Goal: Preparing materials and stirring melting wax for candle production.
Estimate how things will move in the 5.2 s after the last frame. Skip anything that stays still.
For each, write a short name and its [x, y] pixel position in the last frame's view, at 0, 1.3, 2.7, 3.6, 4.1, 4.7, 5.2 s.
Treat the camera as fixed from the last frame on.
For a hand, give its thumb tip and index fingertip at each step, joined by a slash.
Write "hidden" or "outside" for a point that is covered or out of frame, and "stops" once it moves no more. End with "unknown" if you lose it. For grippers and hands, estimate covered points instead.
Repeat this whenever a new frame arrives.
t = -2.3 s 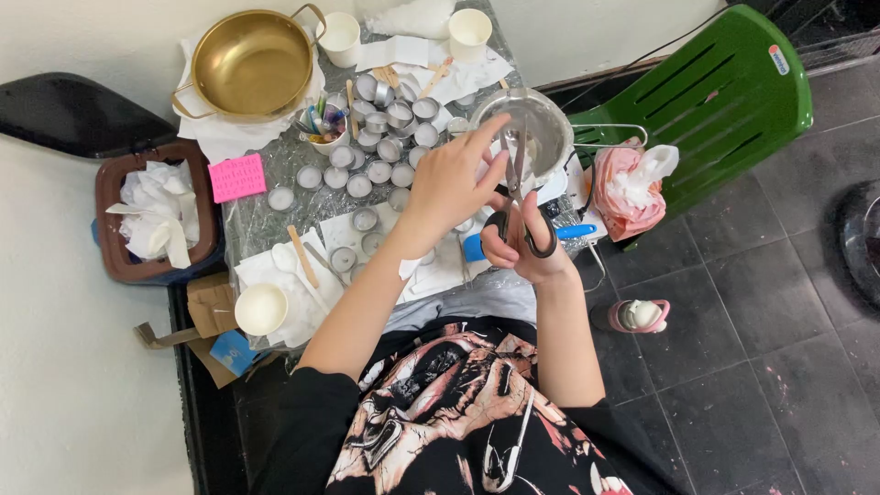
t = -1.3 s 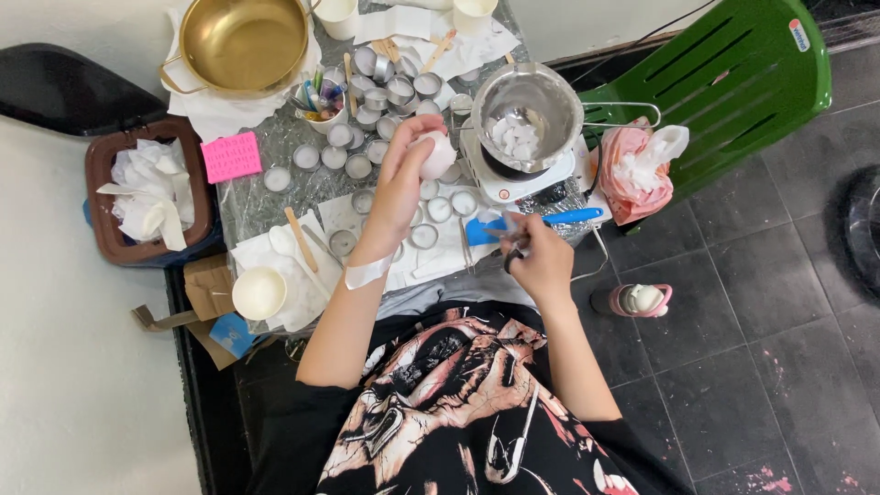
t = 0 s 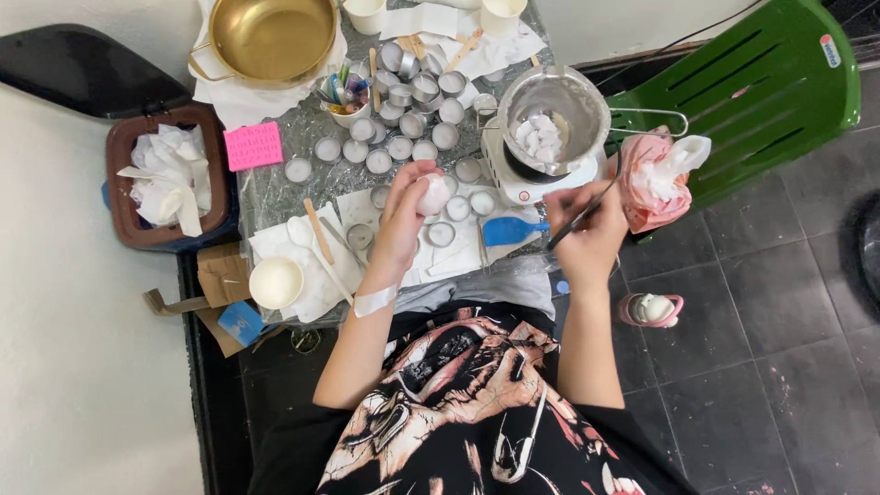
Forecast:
black-handled scissors: [588, 208] [498, 257] [613, 162] [518, 195] [543, 185] [532, 184] [541, 187]
pale pink-white wax chunk: [432, 194] [444, 199] [448, 162] [507, 108] [535, 110] [528, 105] [536, 107]
left hand: [422, 182]/[432, 166] [426, 184]/[453, 198] [430, 147]/[453, 156] [493, 110]/[509, 108] [534, 117]/[531, 118] [521, 106]/[534, 103] [536, 119]/[538, 104]
right hand: [547, 198]/[578, 200] [472, 258]/[496, 238] [569, 159]/[605, 155] [485, 210]/[499, 191] [511, 190]/[515, 189] [500, 186]/[503, 196] [514, 197]/[506, 190]

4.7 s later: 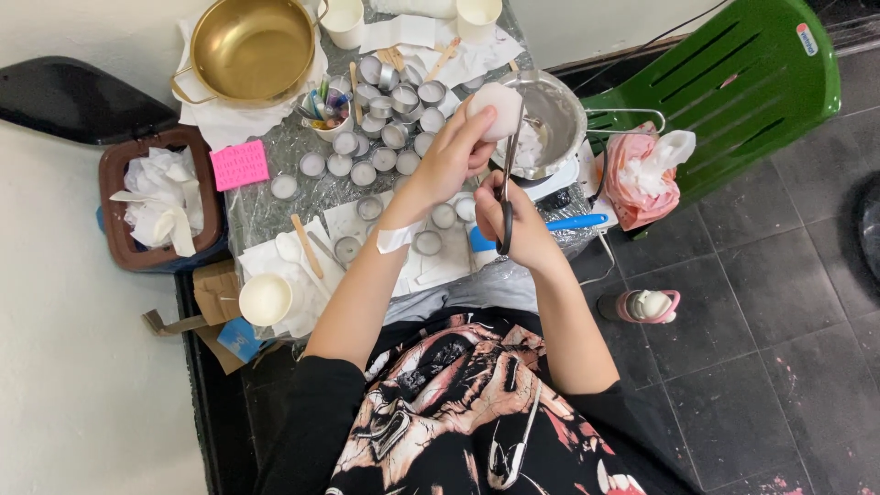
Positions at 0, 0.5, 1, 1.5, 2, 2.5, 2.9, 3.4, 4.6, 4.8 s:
black-handled scissors: [507, 187] [516, 189] [498, 198] [507, 196] [511, 177] [514, 178] [509, 187] [480, 235] [457, 272] [459, 281]
pale pink-white wax chunk: [496, 111] [503, 113] [486, 122] [494, 124] [485, 110] [492, 127] [504, 129] [384, 184] [402, 239] [426, 237]
left hand: [489, 113]/[504, 109] [503, 124]/[506, 109] [490, 111]/[489, 117] [505, 143]/[499, 105] [492, 124]/[477, 85] [502, 142]/[491, 104] [513, 146]/[497, 103] [395, 198]/[377, 168] [422, 262]/[409, 204] [446, 262]/[429, 204]
right hand: [476, 191]/[481, 201] [490, 202]/[483, 195] [470, 209]/[470, 214] [488, 203]/[484, 224] [502, 183]/[485, 212] [531, 174]/[491, 203] [526, 179]/[487, 210] [454, 273]/[464, 242] [441, 304]/[447, 253] [445, 310]/[453, 258]

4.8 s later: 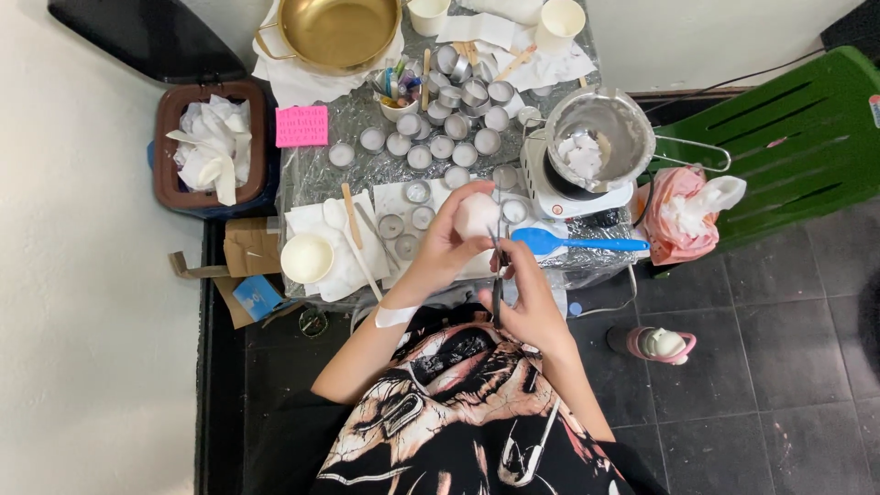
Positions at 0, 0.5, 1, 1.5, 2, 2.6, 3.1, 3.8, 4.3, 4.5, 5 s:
black-handled scissors: [498, 267] [564, 221] [582, 198] [590, 195] [571, 185] [573, 180] [569, 199] [573, 185] stops
pale pink-white wax chunk: [477, 217] [553, 167] [567, 136] [584, 133] [555, 136] [557, 135] [555, 145] [565, 123] [575, 118] [573, 107] [566, 102]
left hand: [492, 244]/[486, 187] [558, 188]/[560, 138] [576, 164]/[574, 87] [590, 159]/[594, 94] [562, 150]/[564, 111] [563, 142]/[563, 112] [536, 107]/[560, 139] [570, 94]/[561, 126] [584, 93]/[562, 124] [591, 105]/[566, 94] [574, 91]/[570, 95]
right hand: [478, 292]/[495, 244] [541, 241]/[547, 211] [554, 221]/[561, 199] [559, 220]/[563, 209] [550, 203]/[548, 201] [585, 186]/[544, 189] [538, 210]/[555, 187] [542, 195]/[555, 202] [550, 195]/[559, 207] [553, 192]/[555, 200] [561, 195]/[556, 204]

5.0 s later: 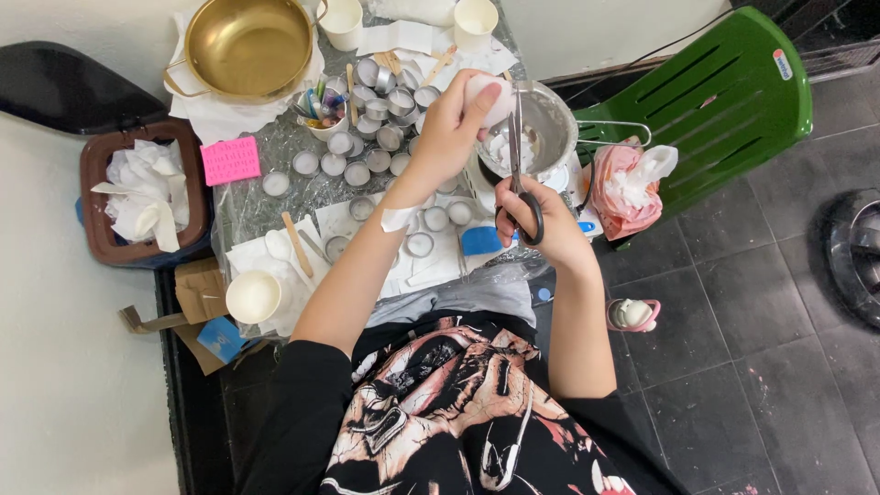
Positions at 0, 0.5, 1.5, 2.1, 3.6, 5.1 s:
pale pink-white wax chunk: [490, 100] [504, 112] [498, 102] [499, 105] [516, 116] [520, 118]
left hand: [495, 90]/[494, 92] [508, 105]/[506, 101] [495, 103]/[495, 79] [498, 101]/[498, 78] [518, 123]/[516, 90] [523, 125]/[519, 89]
right hand: [500, 196]/[498, 204] [494, 190]/[496, 185] [492, 183]/[499, 176] [482, 187]/[484, 199] [498, 175]/[491, 193] [490, 186]/[490, 197]

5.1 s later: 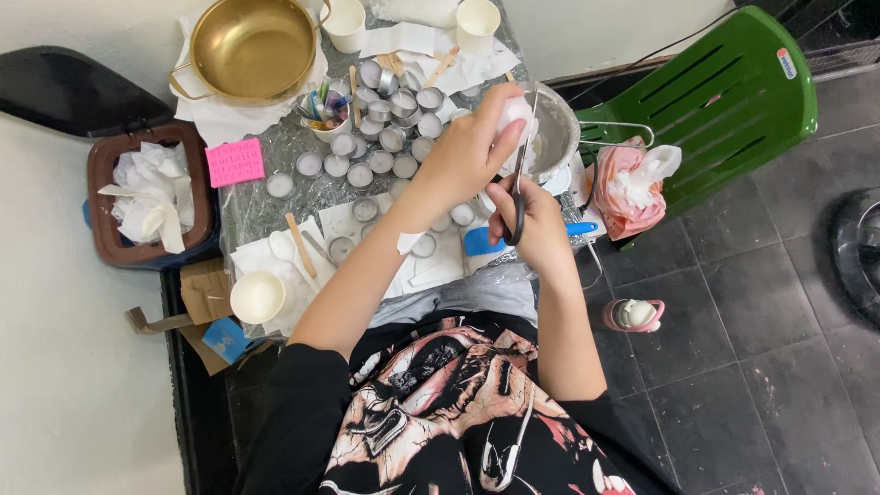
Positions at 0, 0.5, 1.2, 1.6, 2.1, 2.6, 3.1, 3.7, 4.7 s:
black-handled scissors: [517, 179] [511, 168] [512, 173] [560, 222] [580, 256] [539, 268] [532, 253] [558, 255] [513, 234]
pale pink-white wax chunk: [517, 120] [488, 103] [474, 114] [454, 155] [410, 188] [388, 193] [415, 202] [434, 205] [459, 226]
left hand: [520, 126]/[516, 91] [481, 101]/[483, 73] [487, 121]/[467, 82] [482, 177]/[434, 115] [431, 210]/[404, 162] [412, 209]/[376, 167] [433, 223]/[405, 176] [449, 230]/[430, 184] [463, 244]/[449, 196]
right hand: [489, 187]/[490, 198] [533, 163]/[490, 192] [540, 167]/[491, 193] [577, 230]/[536, 224] [563, 238]/[584, 240] [528, 254]/[547, 252] [525, 254]/[542, 243] [536, 241]/[559, 236] [471, 238]/[501, 216]

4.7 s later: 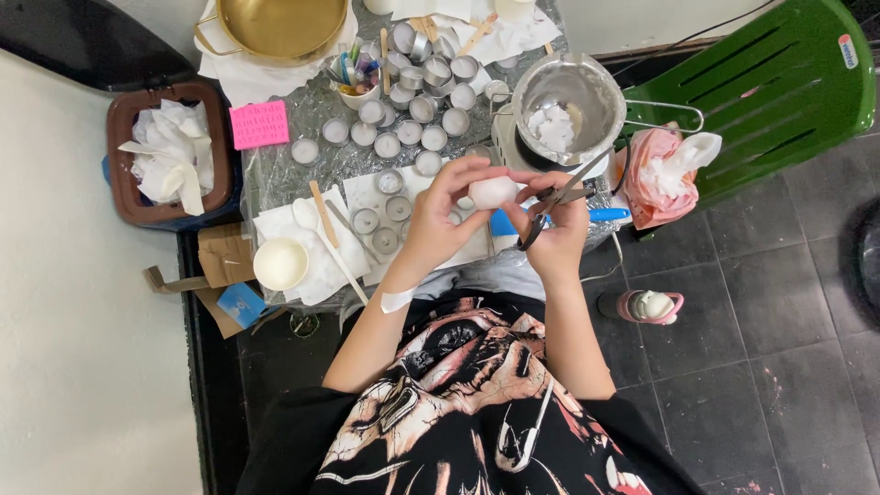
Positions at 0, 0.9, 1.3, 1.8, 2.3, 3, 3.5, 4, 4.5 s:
black-handled scissors: [554, 201] [489, 218] [475, 206] [374, 172] [343, 175] [355, 164] stops
pale pink-white wax chunk: [492, 191] [365, 162] [291, 150] [283, 172] [285, 162] stops
steel melting pot with wire handle: [568, 109] [568, 109] [568, 109] [568, 109] [568, 109] [568, 109] [568, 108] [591, 122] [583, 117]
left hand: [493, 212]/[484, 160] [382, 181]/[360, 188] [284, 150]/[279, 134] [277, 157]/[275, 153] [245, 145]/[245, 132] [376, 173]/[380, 160] [434, 189]/[441, 175] [559, 242]/[573, 236] [505, 206]/[525, 215]
right hand: [502, 206]/[536, 185] [484, 248]/[494, 206] [496, 230]/[489, 189] [409, 179]/[395, 144] [377, 172]/[361, 162] [684, 147]/[700, 142] [667, 185]/[676, 180] [598, 237]/[586, 235] [588, 191]/[596, 193]

